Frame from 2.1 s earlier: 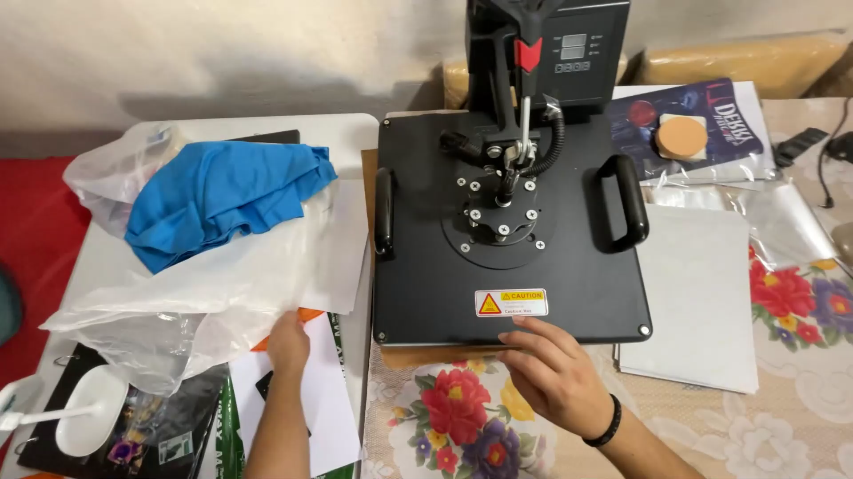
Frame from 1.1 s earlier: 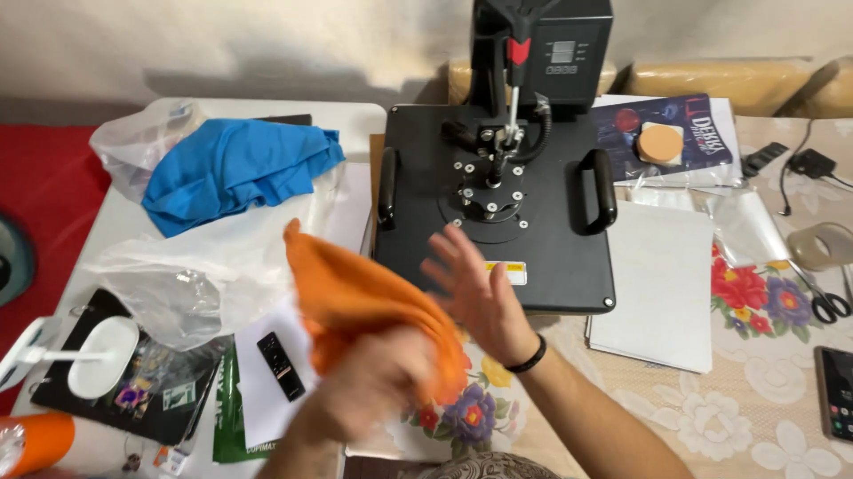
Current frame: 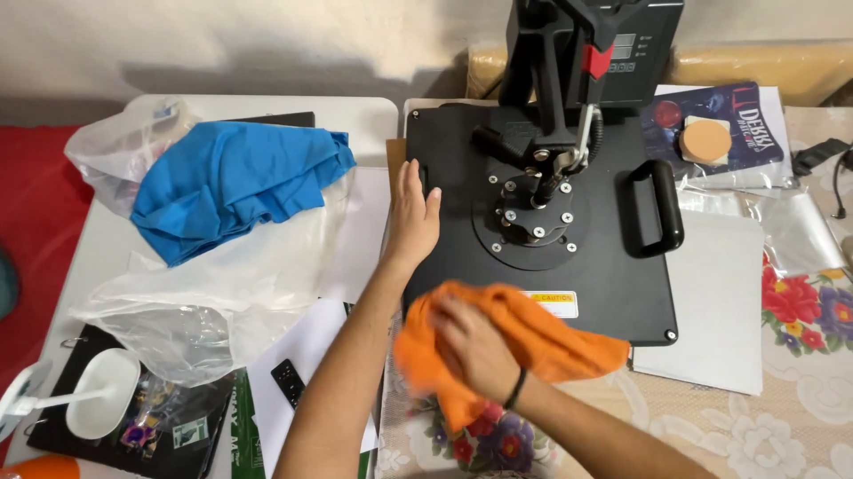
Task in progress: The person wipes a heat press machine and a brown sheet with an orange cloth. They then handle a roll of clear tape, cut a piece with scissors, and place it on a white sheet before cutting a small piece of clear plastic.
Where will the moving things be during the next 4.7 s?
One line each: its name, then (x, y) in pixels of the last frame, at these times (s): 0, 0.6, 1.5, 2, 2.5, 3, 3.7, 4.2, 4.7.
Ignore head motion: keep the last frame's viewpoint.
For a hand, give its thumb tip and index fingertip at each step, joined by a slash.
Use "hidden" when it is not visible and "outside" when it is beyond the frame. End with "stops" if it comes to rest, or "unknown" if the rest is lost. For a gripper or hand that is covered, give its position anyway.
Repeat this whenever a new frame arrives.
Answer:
orange cloth: (500, 343) (494, 293) (565, 293) (554, 300) (499, 268) (503, 282) (685, 88) (619, 50) (599, 124)
right hand: (437, 340)/(429, 320) (461, 297)/(465, 247) (545, 260)/(545, 237) (571, 291)/(578, 295) (523, 225)/(530, 209) (539, 258)/(533, 244) (677, 72)/(678, 72) outside/(627, 5) (576, 95)/(576, 89)

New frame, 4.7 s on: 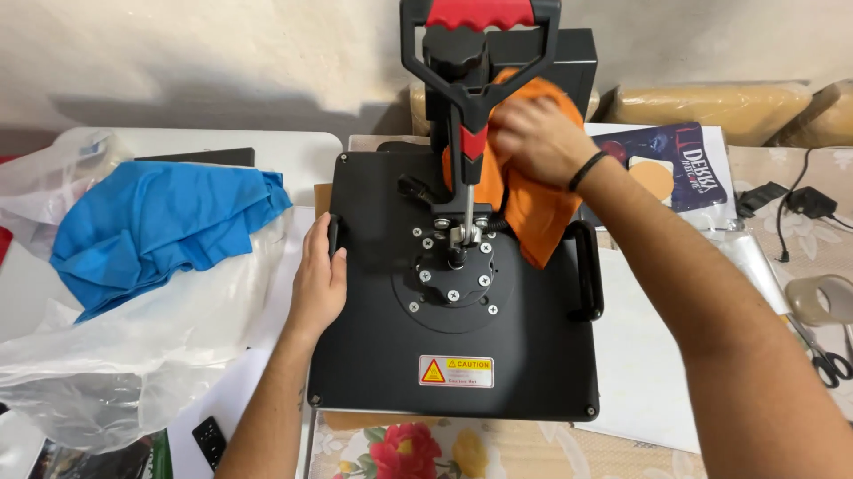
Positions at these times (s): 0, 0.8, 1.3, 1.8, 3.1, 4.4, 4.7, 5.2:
orange cloth: (530, 173) (533, 122) (529, 125) (563, 106) (508, 325) (482, 378) (369, 376) (494, 422)
right hand: (499, 148)/(499, 142) (528, 98)/(534, 38) (507, 103)/(499, 57) (543, 81)/(555, 110) (485, 304)/(512, 278) (483, 403)/(477, 365) (322, 409)/(299, 369) (501, 448)/(468, 438)

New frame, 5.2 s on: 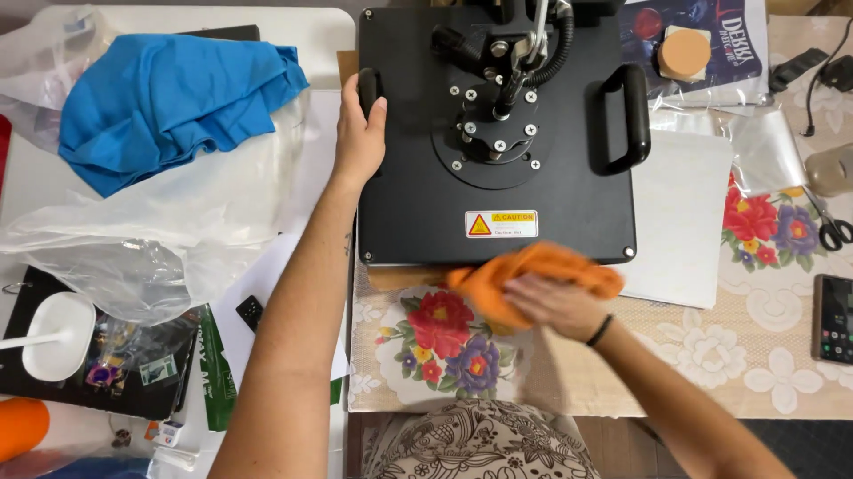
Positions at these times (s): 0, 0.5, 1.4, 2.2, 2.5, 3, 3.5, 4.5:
orange cloth: (533, 279) (502, 292) (541, 206) (432, 191) (505, 237) (618, 237) (681, 248) (571, 211)
black heat press with swing-away top plate: (497, 133) (497, 133) (497, 133) (497, 133) (497, 133) (500, 133) (549, 128) (624, 96)
glossy brown sheet: (407, 277) (407, 277) (407, 277) (407, 277) (407, 277) (407, 277) (407, 277) (447, 174)
left hand: (378, 100)/(360, 75) (380, 99)/(361, 74) (379, 99)/(362, 74) (379, 101)/(354, 79) (378, 103)/(353, 75) (380, 105)/(352, 79) (446, 139)/(411, 126) (378, 171)/(335, 166)
right hand: (538, 302)/(509, 293) (517, 311)/(526, 269) (527, 219)/(545, 200) (404, 164)/(404, 114) (514, 240)/(511, 206) (650, 263)/(666, 227) (715, 261)/(731, 245) (564, 244)/(578, 217)

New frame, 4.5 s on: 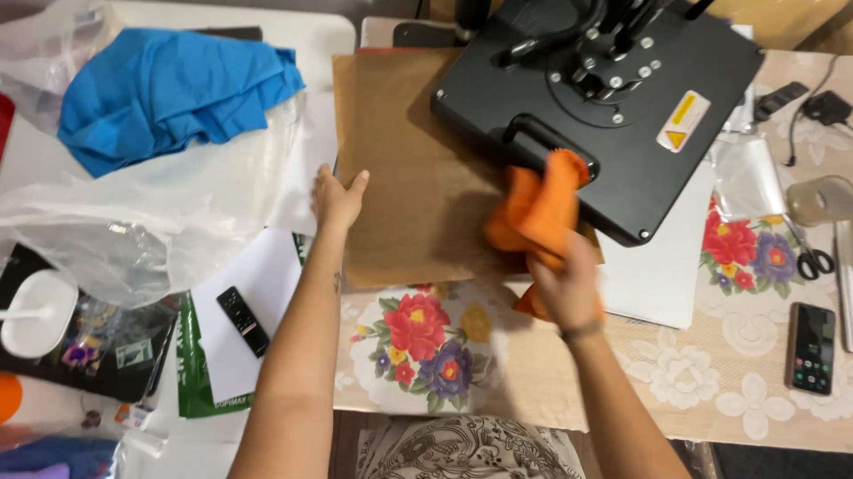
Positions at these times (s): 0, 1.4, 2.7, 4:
orange cloth: (544, 224) (560, 359) (529, 353) (429, 216)
glossy brown sheet: (426, 180) (406, 339) (468, 358) (472, 351)
left hand: (363, 173)/(323, 166) (340, 393)/(348, 384) (382, 344)/(376, 333) (374, 270)/(346, 228)
right hand: (536, 255)/(550, 229) (566, 325)/(565, 315) (485, 359)/(497, 327) (444, 240)/(429, 224)

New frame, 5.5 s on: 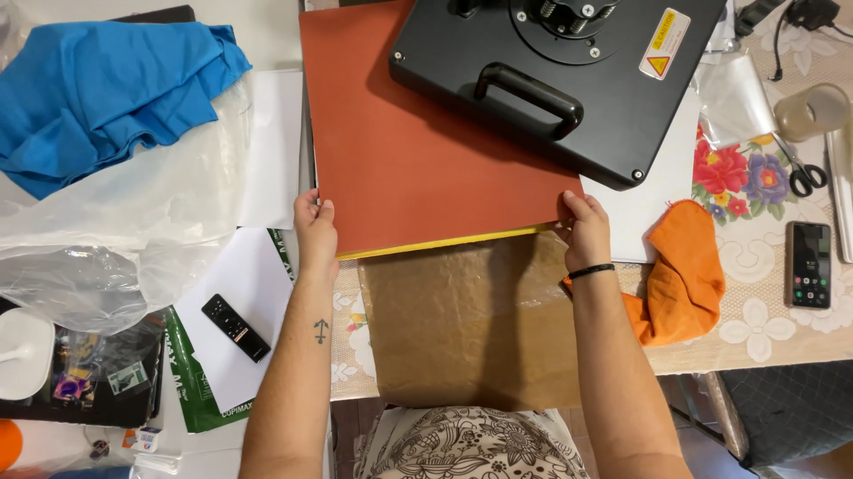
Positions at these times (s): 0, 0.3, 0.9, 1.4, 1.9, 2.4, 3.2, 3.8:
glossy brown sheet: (469, 323) (469, 323) (469, 323) (469, 323) (469, 323) (475, 312) (473, 318) (531, 284)
left hand: (325, 201)/(320, 191) (327, 204)/(322, 191) (391, 245)/(316, 197) (384, 258)/(324, 194) (341, 172)/(310, 165) (370, 315)/(351, 311) (377, 321)/(379, 326) (397, 265)/(384, 255)
right hand: (569, 193)/(566, 197) (570, 196)/(569, 200) (545, 219)/(583, 192) (541, 226)/(580, 193) (601, 237)/(634, 216) (563, 301)/(596, 279) (569, 273)/(578, 285) (639, 232)/(643, 245)

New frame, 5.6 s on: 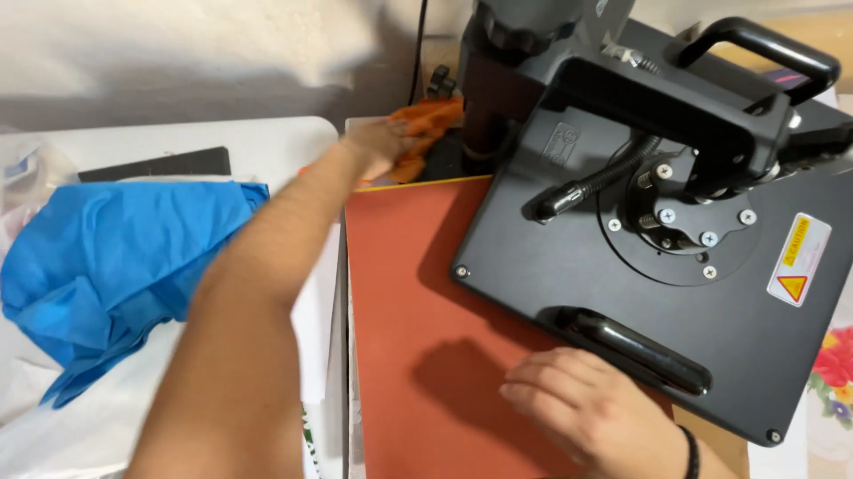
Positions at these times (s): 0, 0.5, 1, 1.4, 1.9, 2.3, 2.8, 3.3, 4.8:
orange cloth: (416, 133) (432, 127) (348, 103) (522, 30) (441, 77) (522, 314) (452, 296) (486, 84) (506, 144)
left hand: (381, 161)/(426, 142) (450, 164)/(472, 147) (333, 100)/(335, 95) (502, 99)/(540, 53) (403, 79)/(408, 45) (542, 359)/(572, 283) (523, 454)/(561, 397) (415, 116)/(416, 32) (294, 328)/(338, 294)
right hand: (531, 424)/(501, 394) (586, 458)/(559, 423) (662, 444)/(654, 423) (664, 460)/(660, 445) (685, 466)/(682, 441) (616, 269)/(613, 246) (525, 328)/(514, 324) (565, 127)/(581, 83) (513, 176)/(532, 152)

